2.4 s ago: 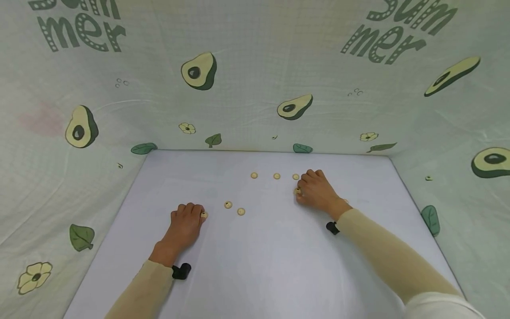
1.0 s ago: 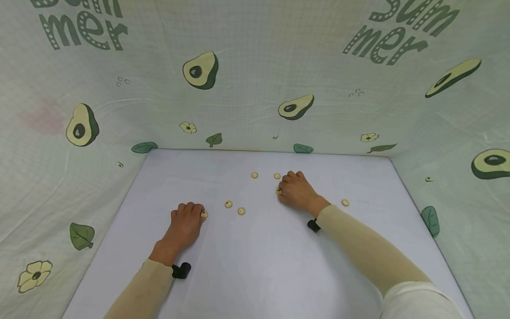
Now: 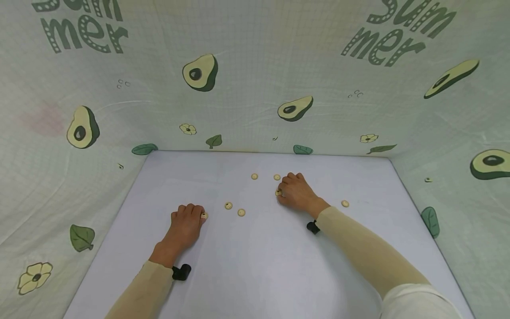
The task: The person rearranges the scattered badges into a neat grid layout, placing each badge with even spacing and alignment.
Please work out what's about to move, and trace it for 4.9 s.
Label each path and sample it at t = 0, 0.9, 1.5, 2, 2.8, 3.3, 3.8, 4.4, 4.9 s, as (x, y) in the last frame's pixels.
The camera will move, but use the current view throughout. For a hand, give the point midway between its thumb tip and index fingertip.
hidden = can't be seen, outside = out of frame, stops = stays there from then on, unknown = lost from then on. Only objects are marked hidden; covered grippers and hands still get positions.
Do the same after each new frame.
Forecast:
round yellow badge: (345, 204) hidden hidden (345, 202) (341, 203) (340, 203) (339, 203) (329, 197) (313, 192)
right hand: (282, 194) (320, 192) (353, 199) (352, 204) (346, 204) (346, 204) (344, 205) (335, 197) (318, 191)

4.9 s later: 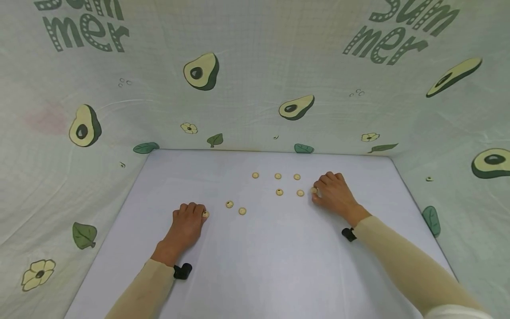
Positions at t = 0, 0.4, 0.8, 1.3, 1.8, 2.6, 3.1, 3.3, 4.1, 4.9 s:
round yellow badge: (314, 191) (301, 189) (286, 190) (269, 191) (256, 191) (255, 192) (255, 191) (255, 191) hidden hidden
right hand: (319, 190) (306, 190) (291, 190) (273, 192) (259, 192) (257, 193) (258, 191) (258, 191) (243, 212) (244, 211)

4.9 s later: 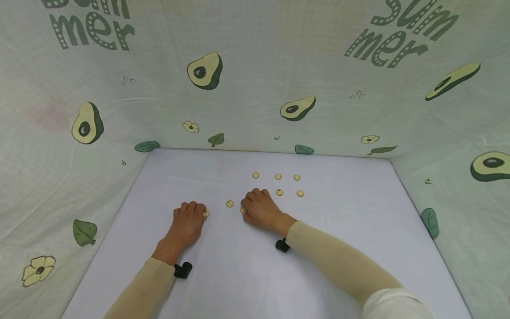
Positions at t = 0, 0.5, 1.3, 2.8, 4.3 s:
round yellow badge: (243, 210) (243, 210) (245, 208) (305, 207) (305, 210)
right hand: (245, 211) (244, 212) (250, 211) (310, 210) (308, 212)

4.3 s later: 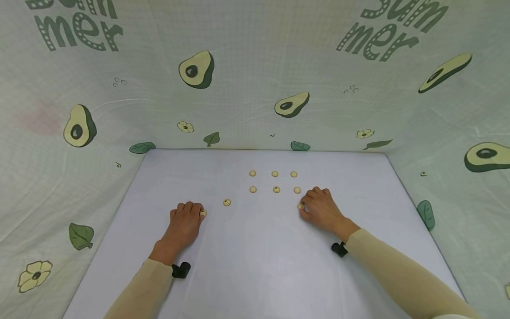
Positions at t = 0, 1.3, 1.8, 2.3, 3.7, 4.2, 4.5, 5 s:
right hand: (305, 209) (304, 207) (288, 197) (261, 190) (227, 204) stops

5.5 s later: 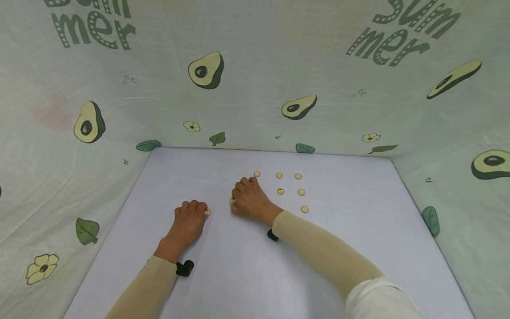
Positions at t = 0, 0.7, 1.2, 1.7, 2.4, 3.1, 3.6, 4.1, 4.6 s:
round yellow badge with dark mark: (232, 201) (248, 201) (272, 206) (283, 209) stops
round yellow badge: (207, 213) (208, 212) (207, 212) (207, 212) (208, 212) (208, 212) (222, 204) (254, 206) (257, 208)
left hand: (205, 216) (205, 216) (204, 216) (205, 216) (205, 216) (205, 216) (218, 206) (252, 208) (255, 211)
right hand: (237, 202) (254, 202) (277, 207) (286, 211) stops

